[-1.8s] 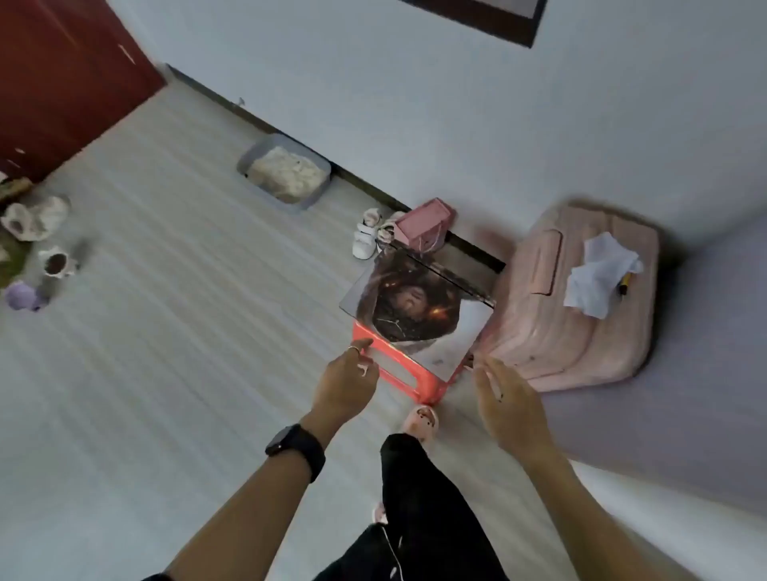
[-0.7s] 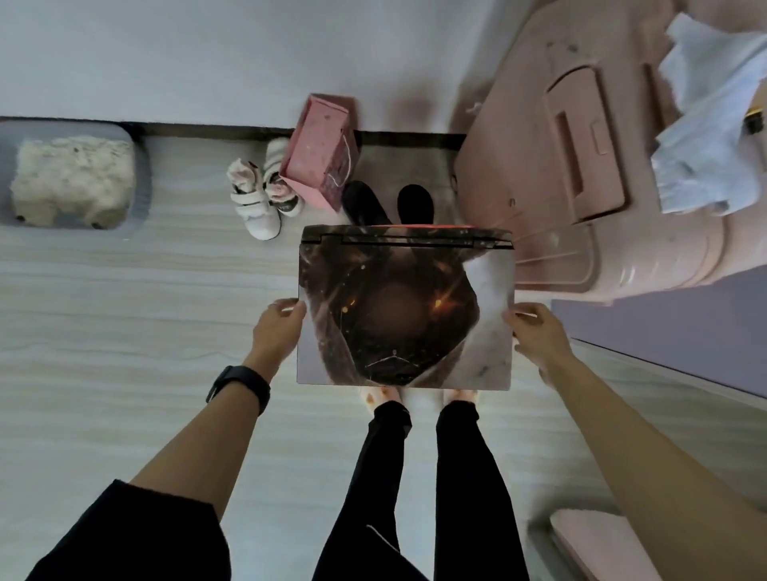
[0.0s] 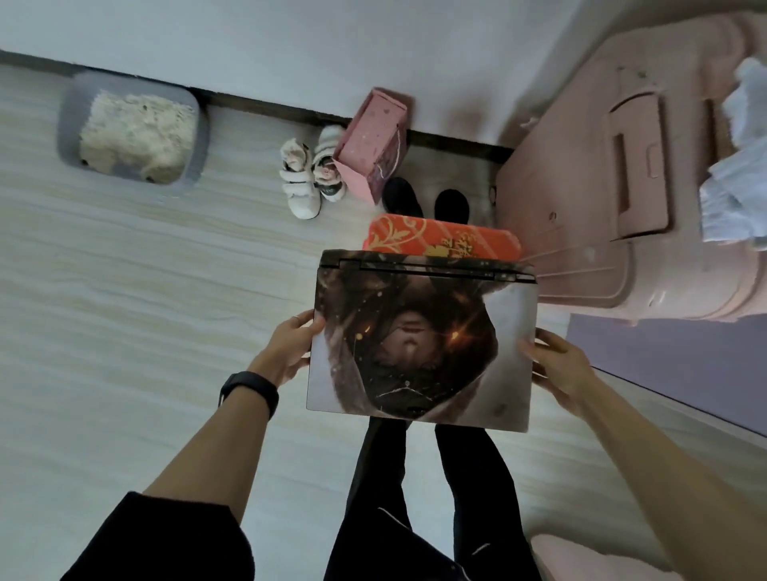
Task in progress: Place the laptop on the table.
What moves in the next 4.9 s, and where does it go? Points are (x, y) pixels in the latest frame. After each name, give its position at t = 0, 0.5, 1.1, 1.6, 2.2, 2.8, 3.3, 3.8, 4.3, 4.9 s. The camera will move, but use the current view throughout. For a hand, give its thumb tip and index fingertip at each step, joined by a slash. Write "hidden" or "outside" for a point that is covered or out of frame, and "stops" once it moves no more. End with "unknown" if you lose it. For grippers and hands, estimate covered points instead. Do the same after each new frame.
laptop with hooded figure artwork: (422, 340) (297, 466) outside outside outside outside outside outside outside outside
left hand: (325, 316)/(326, 313) (125, 555)/(154, 523) outside unknown
right hand: (516, 344)/(520, 332) (409, 369)/(404, 352) outside unknown

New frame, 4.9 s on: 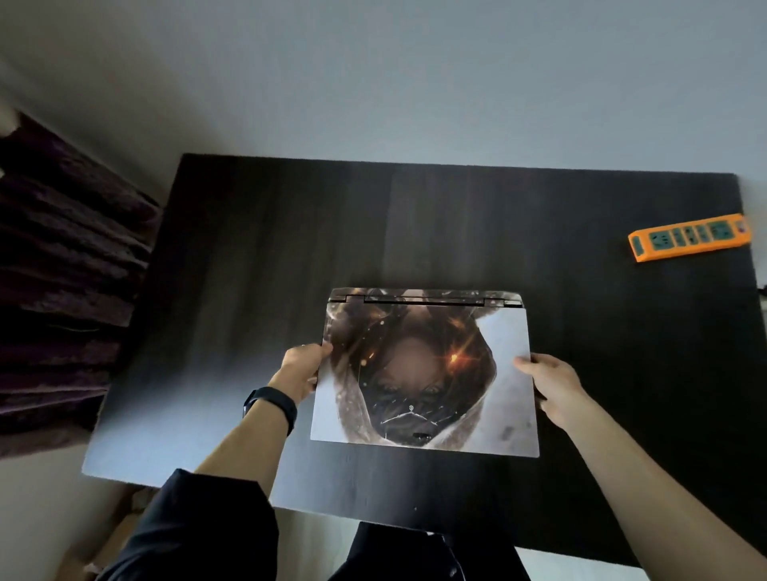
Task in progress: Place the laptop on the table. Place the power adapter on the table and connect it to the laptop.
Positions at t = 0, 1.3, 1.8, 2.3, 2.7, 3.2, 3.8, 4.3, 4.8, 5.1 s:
laptop with hooded figure artwork: (425, 371) (425, 325) (427, 303) (428, 302) (420, 277) stops
left hand: (328, 353)/(327, 358) (353, 392)/(335, 337) (354, 361)/(336, 308) (341, 377)/(335, 331) (350, 458)/(342, 429) outside outside outside outside outside
right hand: (513, 359)/(522, 355) (476, 415)/(517, 387) (483, 379)/(520, 347) (486, 405)/(519, 374) (433, 457)/(430, 430) outside outside outside outside outside/(111, 577)

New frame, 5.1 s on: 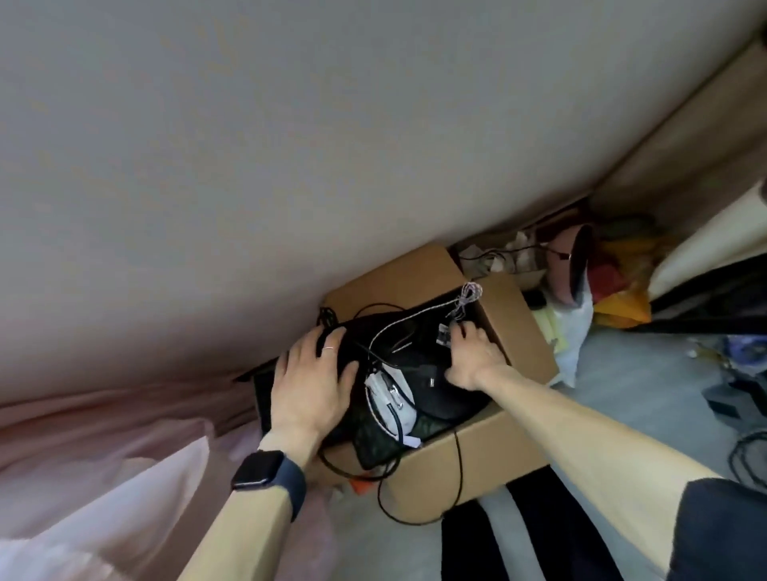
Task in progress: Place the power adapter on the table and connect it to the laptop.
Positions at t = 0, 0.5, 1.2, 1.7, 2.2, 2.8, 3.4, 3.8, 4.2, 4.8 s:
black power adapter with thin cable: (453, 338) (484, 345) hidden hidden hidden hidden hidden hidden hidden hidden
left hand: (352, 362)/(339, 334) (271, 322)/(274, 333) unknown
right hand: (447, 372)/(455, 321) (459, 381)/(491, 331) unknown

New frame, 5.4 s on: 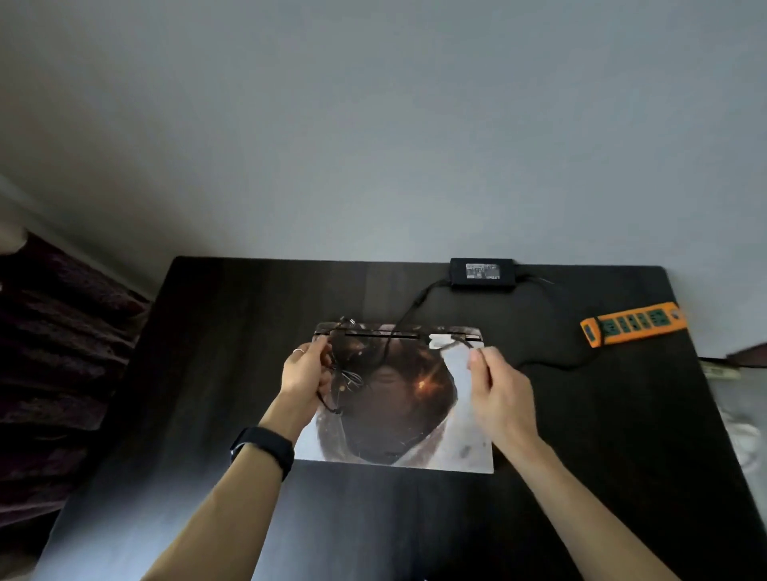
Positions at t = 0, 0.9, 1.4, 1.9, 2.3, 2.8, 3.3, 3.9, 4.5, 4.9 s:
black power adapter with thin cable: (482, 273) (500, 280) (483, 281) (485, 271) (488, 268) (496, 265) (488, 266) (481, 268) stops
black power cord with plug and white tag: (527, 363) (624, 434) stops
left hand: (324, 340)/(327, 351) (442, 349)/(453, 354) (430, 407)/(431, 421) (392, 399)/(366, 396) (373, 352)/(340, 373) (376, 265)/(377, 290) (387, 312)/(371, 292) (397, 317)/(386, 305) (429, 349)/(403, 334) (435, 348)/(411, 329)
right hand: (474, 356)/(472, 371) (524, 460)/(547, 442) (469, 358)/(466, 357) (487, 372)/(482, 372) (526, 383)/(517, 397) (544, 281)/(538, 274) (503, 289)/(501, 288) (463, 284)/(476, 271) (451, 313)/(458, 307) (460, 293)/(462, 295)

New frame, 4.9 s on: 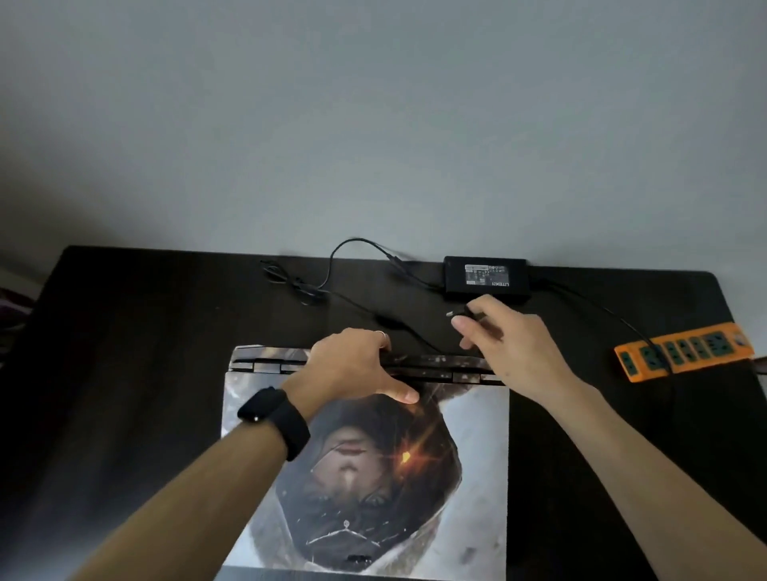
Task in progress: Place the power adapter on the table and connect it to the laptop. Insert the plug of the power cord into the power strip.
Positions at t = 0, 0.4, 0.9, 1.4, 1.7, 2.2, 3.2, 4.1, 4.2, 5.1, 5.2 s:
laptop with hooded figure artwork: (366, 461) (355, 480) (354, 483) (361, 485) (364, 482) (375, 479) (363, 471) (363, 467) (361, 463) (360, 457) (357, 455)
left hand: (421, 399)/(386, 365) (421, 428)/(379, 375) (424, 435)/(383, 371) (431, 436)/(391, 384) (431, 431)/(388, 391) (434, 423)/(395, 387) (409, 393)/(381, 359) (314, 396)/(262, 371) (313, 392)/(263, 364) (308, 392)/(265, 367) (306, 393)/(269, 369)
right hand: (458, 317)/(460, 318) (434, 359)/(415, 349) (413, 361)/(399, 361) (419, 369)/(407, 365) (418, 370)/(413, 363) (433, 342)/(437, 364) (474, 345)/(475, 343) (453, 417)/(487, 395) (454, 416)/(488, 395) (456, 413)/(488, 388) (454, 413)/(486, 389)

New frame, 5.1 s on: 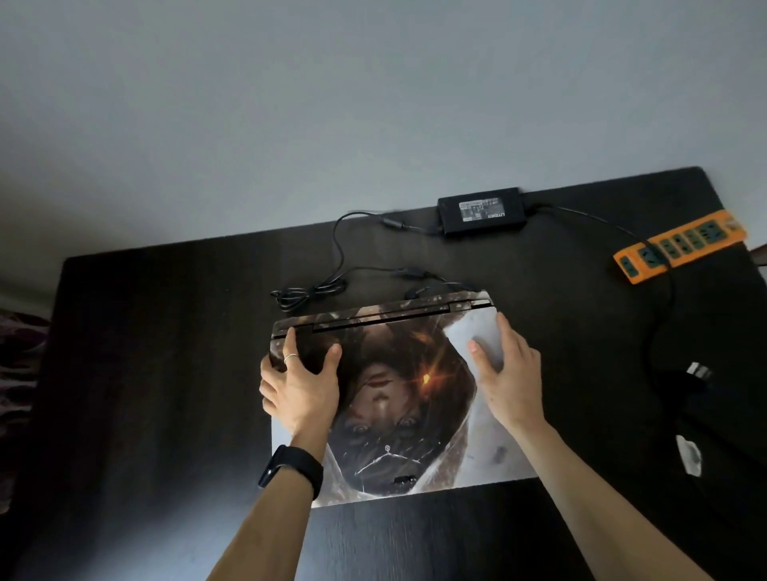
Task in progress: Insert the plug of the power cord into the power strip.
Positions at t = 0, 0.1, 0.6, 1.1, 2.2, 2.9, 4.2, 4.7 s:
laptop with hooded figure artwork: (393, 398) (390, 397) (369, 390) stops
black power cord with plug and white tag: (669, 393) (669, 393) (669, 393) (675, 425) (652, 402) (659, 392) (681, 391) (683, 399)
left hand: (335, 348)/(290, 333) (333, 350)/(294, 335) (542, 398)/(532, 358) (717, 406)/(670, 377) (629, 295)/(621, 293) (634, 277)/(644, 257) (661, 243)/(645, 241) (662, 245)/(655, 237)
right hand: (475, 342)/(501, 316) (474, 342)/(499, 316) (568, 400)/(566, 375) (723, 460)/(729, 440) (631, 311)/(638, 297) (646, 346)/(634, 324) (673, 284)/(694, 250) (670, 286)/(693, 251)

